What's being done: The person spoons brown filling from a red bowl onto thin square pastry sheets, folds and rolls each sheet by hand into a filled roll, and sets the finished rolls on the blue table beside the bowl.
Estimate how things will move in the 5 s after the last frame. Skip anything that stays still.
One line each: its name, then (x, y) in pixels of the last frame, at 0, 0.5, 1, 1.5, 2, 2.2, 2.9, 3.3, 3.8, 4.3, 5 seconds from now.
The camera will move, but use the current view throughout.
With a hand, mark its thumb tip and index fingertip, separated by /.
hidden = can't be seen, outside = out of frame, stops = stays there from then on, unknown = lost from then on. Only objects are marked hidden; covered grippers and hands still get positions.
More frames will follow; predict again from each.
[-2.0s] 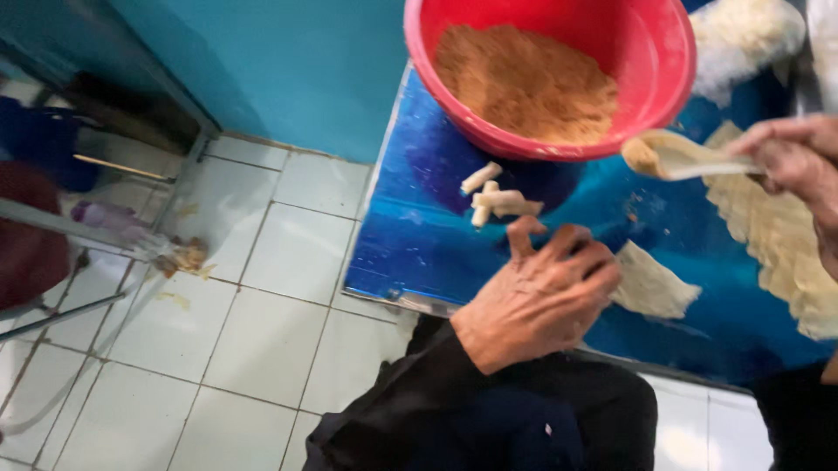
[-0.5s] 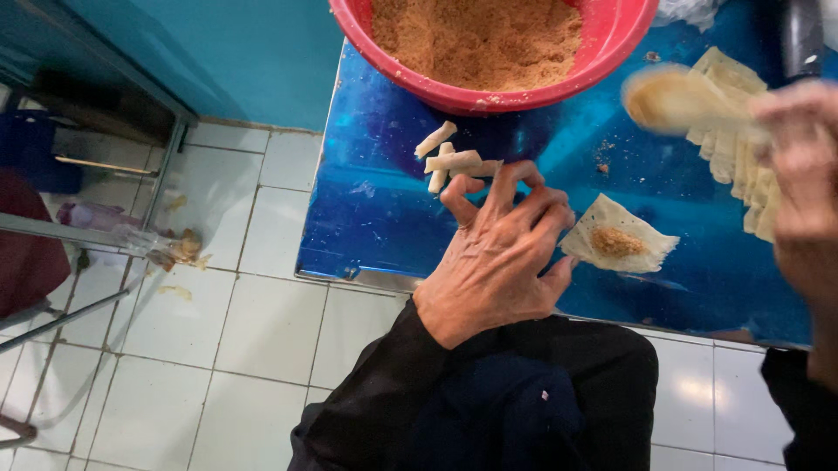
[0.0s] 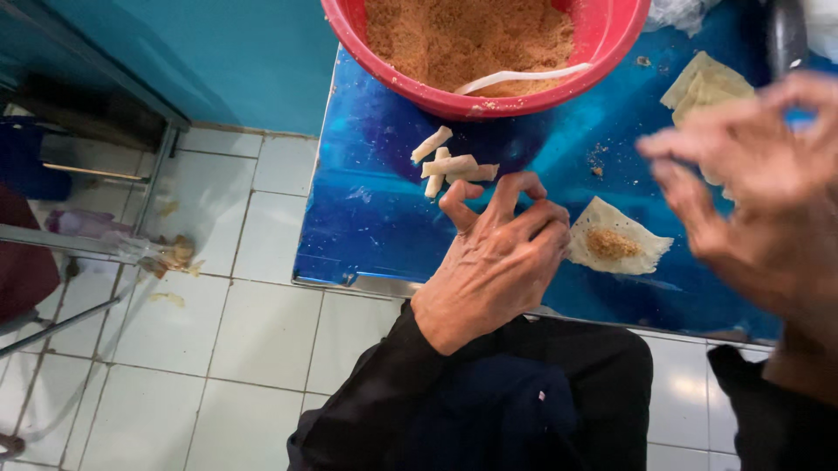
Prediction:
thin pastry sheet: (615, 241) (620, 244) (620, 246) (619, 244) (618, 242) (615, 232) (606, 225) (609, 216) (606, 217) (612, 215) (595, 189)
left hand: (556, 257)/(558, 244) (562, 254)/(572, 247) (592, 269)/(599, 252) (599, 260)/(618, 241) (600, 262)/(607, 251) (602, 262)/(602, 247) (593, 247)/(599, 238) (602, 245)/(613, 224) (598, 236)/(601, 225) (592, 229)/(599, 217) (550, 218)/(562, 162)
right hand: (661, 174)/(646, 149) (669, 256)/(689, 243) (660, 261)/(652, 245) (634, 273)/(640, 240) (624, 302)/(629, 251) (628, 281)/(629, 249) (630, 245)/(626, 224) (625, 252)/(628, 223) (627, 244)/(632, 218) (624, 228)/(635, 208) (613, 228)/(615, 176)

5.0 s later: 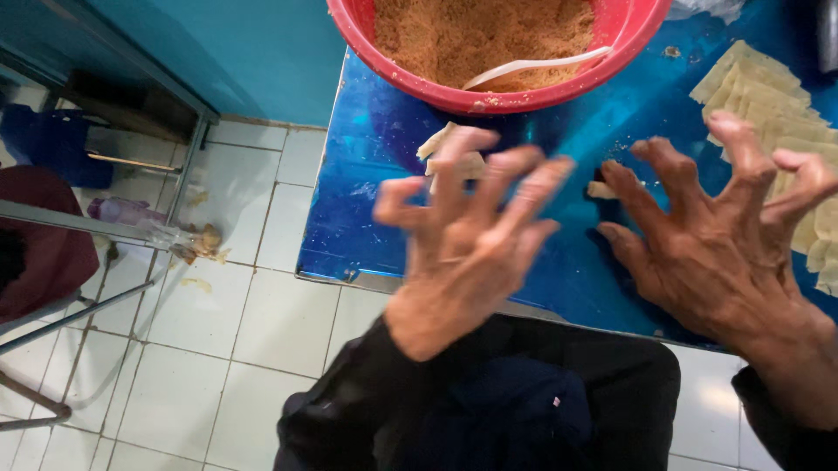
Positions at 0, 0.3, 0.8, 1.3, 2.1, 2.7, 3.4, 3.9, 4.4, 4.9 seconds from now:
white plastic spoon: (536, 63) (536, 63) (536, 63) (536, 63) (536, 63) (536, 63) (536, 63) (536, 63) (533, 18) outside
thin pastry sheet: (604, 190) (583, 174) (484, 143) stops
thin pastry sheet: hidden hidden hidden (837, 260) outside outside (617, 193) (605, 207) stops
left hand: (548, 221)/(557, 164) (441, 176)/(430, 123) (427, 186)/(423, 127) (581, 290)/(615, 250) (769, 298)/(819, 257) (761, 295)/(805, 261) (585, 223)/(621, 180) (542, 216)/(559, 203) (533, 211)/(551, 190) (533, 220)/(556, 194)
right hand: (620, 231)/(623, 178) (607, 179)/(589, 155) (567, 190)/(562, 154) outside outside outside (645, 211)/(656, 195) (591, 8)/outside (560, 21)/(572, 2) outside

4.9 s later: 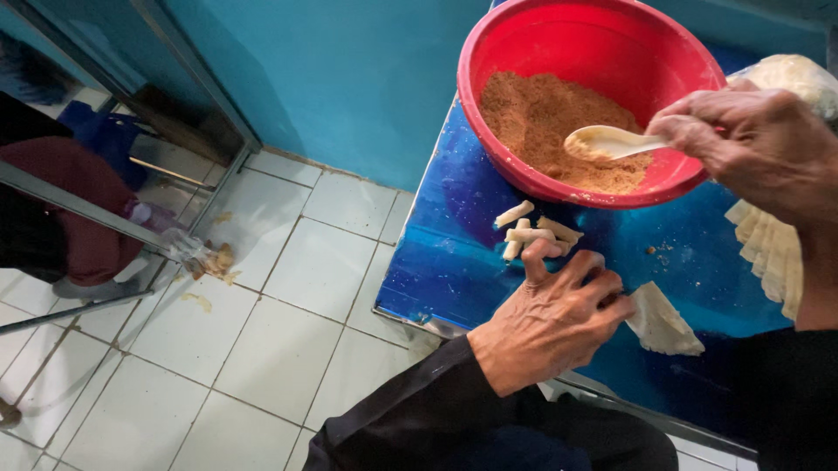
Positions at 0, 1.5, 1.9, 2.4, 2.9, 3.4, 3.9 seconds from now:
white plastic spoon: (626, 143) (680, 338) (675, 346) (758, 217) (620, 192) stops
thin pastry sheet: (661, 323) (667, 348) (663, 347) (667, 349) (664, 348) stops
left hand: (601, 325)/(626, 306) (609, 342)/(638, 332) (610, 342)/(639, 339) (617, 342)/(659, 324) (610, 363)/(647, 342) (609, 367)/(642, 352) (606, 366)/(642, 350)
right hand: (668, 127)/(661, 124) (734, 364)/(744, 354) (747, 379)/(742, 366) (819, 274)/(817, 238) (724, 284)/(717, 270) (701, 382)/(719, 372) (700, 372)/(718, 372)

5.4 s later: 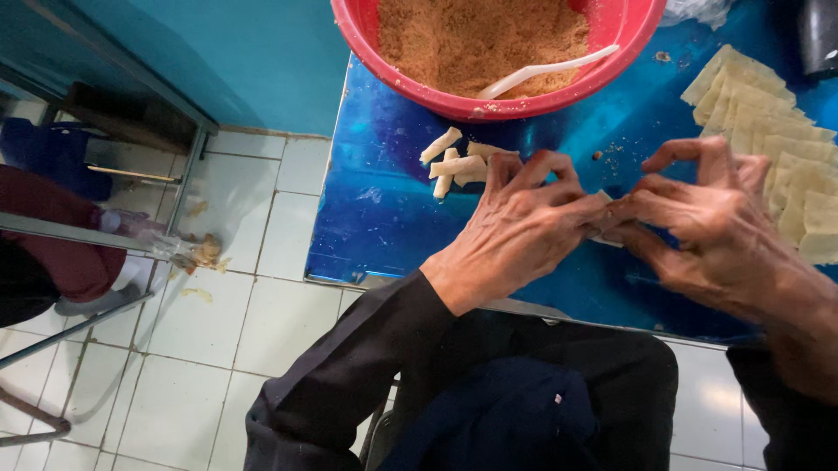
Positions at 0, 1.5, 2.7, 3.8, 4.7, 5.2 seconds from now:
thin pastry sheet: (606, 220) (606, 212) (607, 201) (609, 161) (497, 126) (497, 126)
thin pastry sheet: hidden hidden hidden hidden (799, 232) (806, 217)
left hand: (578, 233)/(600, 207) (596, 232)/(604, 207) (579, 219)/(588, 196) (485, 181)/(479, 132) (512, 233)/(530, 190) (737, 309)/(768, 234)
right hand: (621, 243)/(619, 217) (618, 243)/(630, 215) (633, 215)/(629, 185) (617, 179)/(630, 160) (826, 280)/(827, 249) outside

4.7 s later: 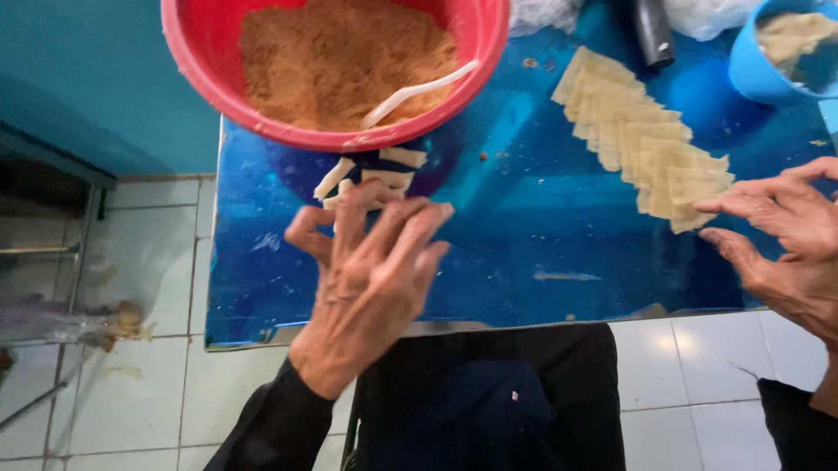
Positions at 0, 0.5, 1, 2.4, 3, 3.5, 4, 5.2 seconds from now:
white plastic spoon: (418, 89) (418, 89) (418, 89) (418, 69) (404, 63) (476, 28) (575, 184) (573, 178)
thin pastry sheet: (697, 198) (699, 183) (732, 108) (500, 196) (498, 199) (503, 216) stops
left hand: (444, 252)/(452, 206) (662, 280)/(673, 207) (654, 273)/(669, 213) (461, 247)/(478, 224) (469, 247)/(479, 226) (471, 251)/(486, 225) (481, 262)/(469, 228) (479, 263)/(464, 227)
right hand: (727, 237)/(721, 209) (740, 174)/(745, 176) (768, 90)/(766, 99) (441, 58)/(455, 40) (429, 43)/(432, 31) outside/(516, 4) (614, 179)/(611, 173) (613, 208)/(599, 183)

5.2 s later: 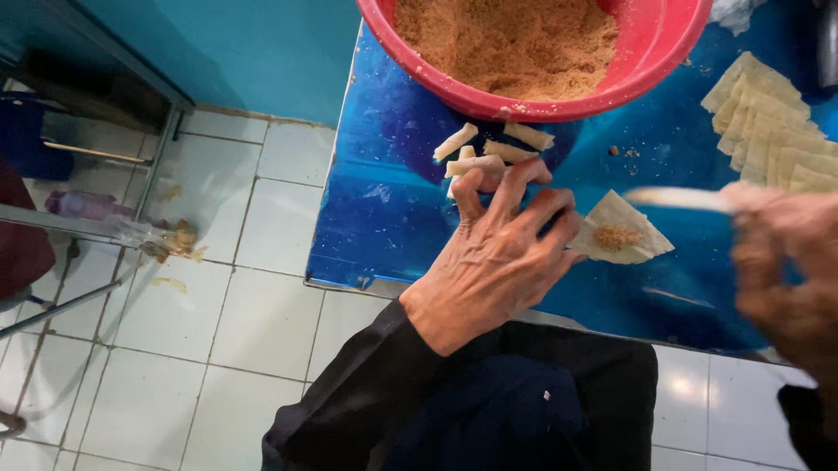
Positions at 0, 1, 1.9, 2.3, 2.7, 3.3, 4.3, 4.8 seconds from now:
white plastic spoon: (687, 199) (528, 33) stops
thin pastry sheet: (618, 233) (619, 236) (619, 236) (623, 235) (619, 227) (622, 221) (623, 213) (610, 220)
left hand: (569, 264)/(564, 225) (575, 253)/(577, 240) (592, 243)/(614, 233) (593, 254)/(603, 245) (608, 269)/(609, 240) (595, 240)/(619, 208) (589, 232)/(618, 199) (594, 235)/(596, 219)
right hand: (718, 240)/(713, 210) (661, 252)/(685, 240) (639, 262)/(645, 235) (629, 289)/(643, 243) (640, 258)/(644, 231) (636, 239)/(632, 216) (631, 249)/(645, 214) (625, 218)/(628, 206)

